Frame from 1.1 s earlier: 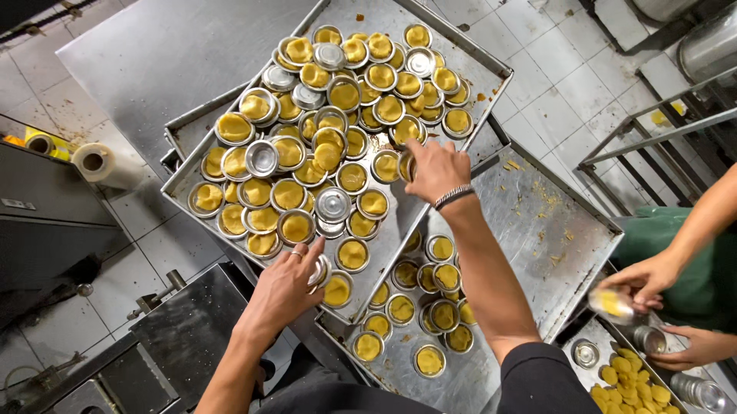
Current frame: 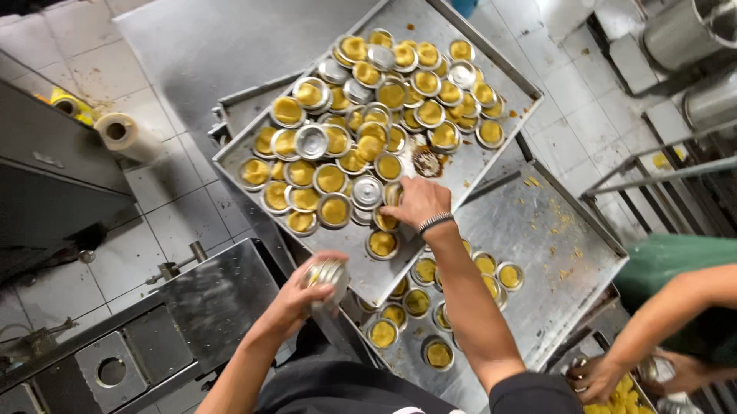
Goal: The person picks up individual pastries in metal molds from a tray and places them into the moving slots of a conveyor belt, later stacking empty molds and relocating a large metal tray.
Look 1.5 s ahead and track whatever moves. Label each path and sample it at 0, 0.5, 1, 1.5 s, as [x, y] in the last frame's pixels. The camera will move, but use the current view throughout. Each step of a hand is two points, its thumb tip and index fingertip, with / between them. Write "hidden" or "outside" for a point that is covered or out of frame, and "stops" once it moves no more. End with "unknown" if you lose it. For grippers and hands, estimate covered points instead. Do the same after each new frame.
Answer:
stack of metal pastry molds with dough: [326, 279] [104, 401] outside outside
stack of metal pastry molds with dough: [394, 198] [424, 233] [112, 393] [102, 383]
left hand: [335, 292]/[347, 266] [122, 391]/[103, 391] outside/[39, 412] outside
right hand: [380, 214]/[406, 196] [439, 221]/[423, 209] outside/[109, 392] [103, 413]/[112, 364]

